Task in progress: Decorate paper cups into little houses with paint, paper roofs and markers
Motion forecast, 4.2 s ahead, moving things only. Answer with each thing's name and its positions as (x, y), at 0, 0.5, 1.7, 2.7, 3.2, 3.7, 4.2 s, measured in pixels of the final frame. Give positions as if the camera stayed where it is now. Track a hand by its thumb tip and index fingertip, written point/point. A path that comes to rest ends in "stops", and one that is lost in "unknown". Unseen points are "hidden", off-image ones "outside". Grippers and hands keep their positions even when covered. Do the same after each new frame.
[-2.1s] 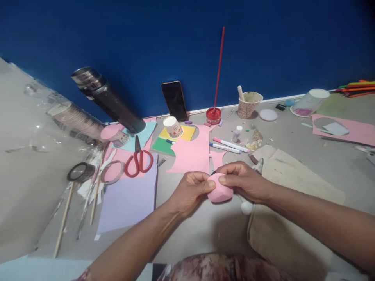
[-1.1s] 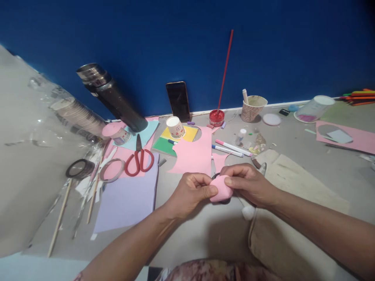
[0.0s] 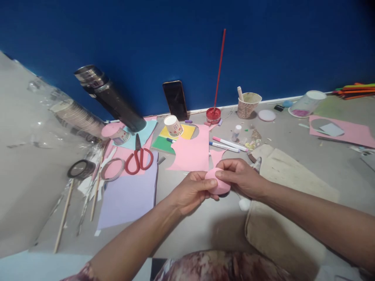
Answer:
pink paper circle: (217, 182) (214, 176) (210, 163) (188, 171) stops
white paper cup with house drawing: (173, 126) (173, 126) (173, 126) (173, 126) (174, 127) (186, 125) (198, 147)
left hand: (221, 184)/(223, 183) (213, 176)/(218, 179) (212, 174)/(197, 151) (168, 144)/(164, 134) (172, 125)/(170, 118) (183, 126)/(181, 116) (196, 153)/(198, 129)
right hand: (215, 174)/(217, 179) (218, 175)/(213, 167) (220, 162)/(215, 153) (237, 143)/(237, 143) (235, 142)/(236, 144) (233, 144)/(233, 146) (242, 135)/(242, 137)

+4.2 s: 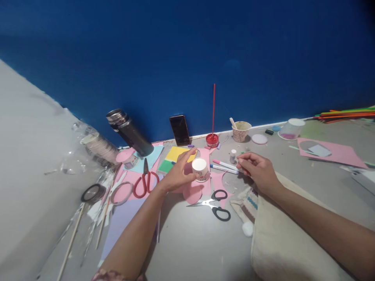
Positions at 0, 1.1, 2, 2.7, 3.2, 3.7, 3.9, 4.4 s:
white paper cup with house drawing: (200, 170) (213, 196) (222, 167) (203, 180) (203, 179) (204, 176) (198, 178) (194, 174)
white and blue glue stick: (233, 156) (233, 156) (233, 156) (233, 156) (233, 156) (239, 157) (236, 161) (228, 168)
left hand: (199, 175)/(200, 154) (209, 185)/(215, 179) (191, 176)/(199, 178) (186, 177)/(197, 174) (191, 177)/(196, 165) (199, 179)/(202, 170) (195, 179)/(198, 172) (180, 173)/(187, 163)
right hand: (237, 159)/(238, 160) (223, 205)/(212, 174) (227, 179)/(231, 158) (218, 194)/(215, 176) (236, 158)/(235, 146) (234, 158)/(233, 156) (231, 165)/(231, 164) (228, 174)/(223, 168)

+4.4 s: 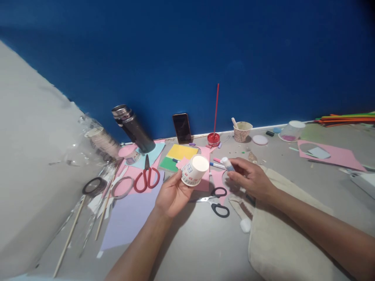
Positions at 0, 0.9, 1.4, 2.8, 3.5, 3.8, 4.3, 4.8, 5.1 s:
white paper cup with house drawing: (195, 170) (207, 184) (210, 188) (208, 182) (205, 180) (206, 182) (207, 185) (214, 193) (207, 184)
white and blue glue stick: (228, 165) (232, 164) (236, 167) (233, 168) (236, 177) (242, 171) (227, 180) (233, 165) (234, 167)
left hand: (181, 168)/(188, 160) (197, 176)/(206, 173) (196, 179)/(211, 175) (182, 168)/(212, 171) (175, 163)/(211, 168) (173, 164)/(208, 166) (181, 166)/(213, 171) (181, 168)/(215, 176) (175, 165)/(211, 172)
right hand: (228, 171)/(223, 165) (229, 164)/(228, 166) (234, 167)/(234, 172) (234, 167)/(232, 169) (234, 176)/(231, 177) (237, 171)/(235, 171) (227, 183)/(225, 183) (235, 166)/(235, 169) (238, 168)/(237, 172)

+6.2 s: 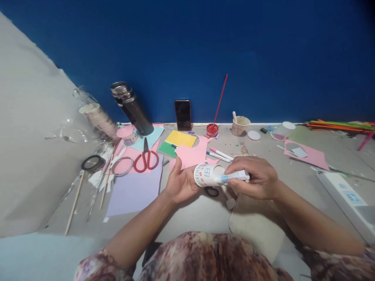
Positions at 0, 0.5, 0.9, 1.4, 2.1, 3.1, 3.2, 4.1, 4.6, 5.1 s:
white paper cup with house drawing: (209, 175) (208, 177) (208, 174) (209, 174) (211, 177) (208, 171) (209, 173) (184, 152) (201, 152) (210, 153)
white and blue glue stick: (230, 177) (230, 178) (234, 167) (233, 167) (236, 169) (234, 174) (231, 174) (239, 157) (229, 142) (231, 142)
left hand: (179, 154)/(211, 162) (181, 155)/(213, 165) (180, 154)/(210, 160) (182, 154)/(212, 160) (181, 155)/(212, 163) (178, 153)/(209, 160) (181, 154)/(210, 161) (160, 142)/(180, 140) (188, 139)/(201, 143) (189, 135)/(189, 139)
right hand: (228, 176)/(226, 178) (228, 179)/(227, 179) (232, 165)/(231, 168) (230, 165)/(230, 169) (233, 172)/(229, 169) (231, 173)/(230, 174) (227, 176)/(226, 176) (238, 156)/(237, 155) (230, 138)/(230, 143) (233, 138)/(233, 142)

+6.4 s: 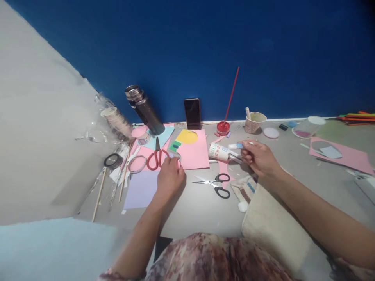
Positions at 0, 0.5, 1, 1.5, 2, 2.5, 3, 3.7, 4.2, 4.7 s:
pink paper circle: (191, 170) (206, 175) (214, 175) (212, 175) (210, 183) (207, 182) (212, 183) (210, 181) stops
white and blue glue stick: (238, 146) (228, 164) (219, 171) (216, 179) (214, 189) (208, 189) (215, 179) (214, 179) (212, 185) (213, 187)
left hand: (180, 167)/(180, 160) (193, 162)/(209, 163) (200, 164)/(220, 164) (195, 162)/(219, 165) (198, 164)/(221, 174) (205, 170)/(214, 170) (201, 166)/(219, 169) (193, 167)/(209, 165) (195, 164)/(211, 165) (191, 164)/(214, 170)
right hand: (240, 142)/(241, 146) (227, 164)/(225, 162) (217, 175)/(216, 171) (214, 182)/(212, 177) (216, 192)/(210, 188) (216, 194)/(210, 192) (214, 183)/(211, 177) (213, 183)/(210, 177) (212, 187)/(211, 186) (211, 187)/(210, 189)

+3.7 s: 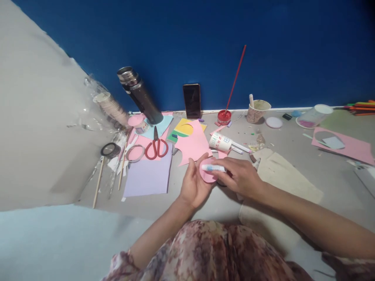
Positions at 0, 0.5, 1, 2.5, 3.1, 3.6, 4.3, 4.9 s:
white and blue glue stick: (213, 168) (211, 174) (212, 176) (211, 176) (213, 167) (211, 174) (213, 168) (209, 180)
left hand: (192, 156)/(208, 154) (194, 153)/(211, 154) (190, 153)/(213, 159) (201, 154)/(217, 159) (195, 156)/(214, 157) (195, 153)/(213, 157) (193, 155)/(212, 155) (198, 158)/(212, 162)
right hand: (212, 171)/(209, 166) (211, 176)/(210, 175) (210, 176)/(209, 177) (210, 178)/(204, 173) (212, 169)/(208, 165) (211, 175)/(208, 177) (213, 169)/(207, 166) (212, 180)/(207, 179)

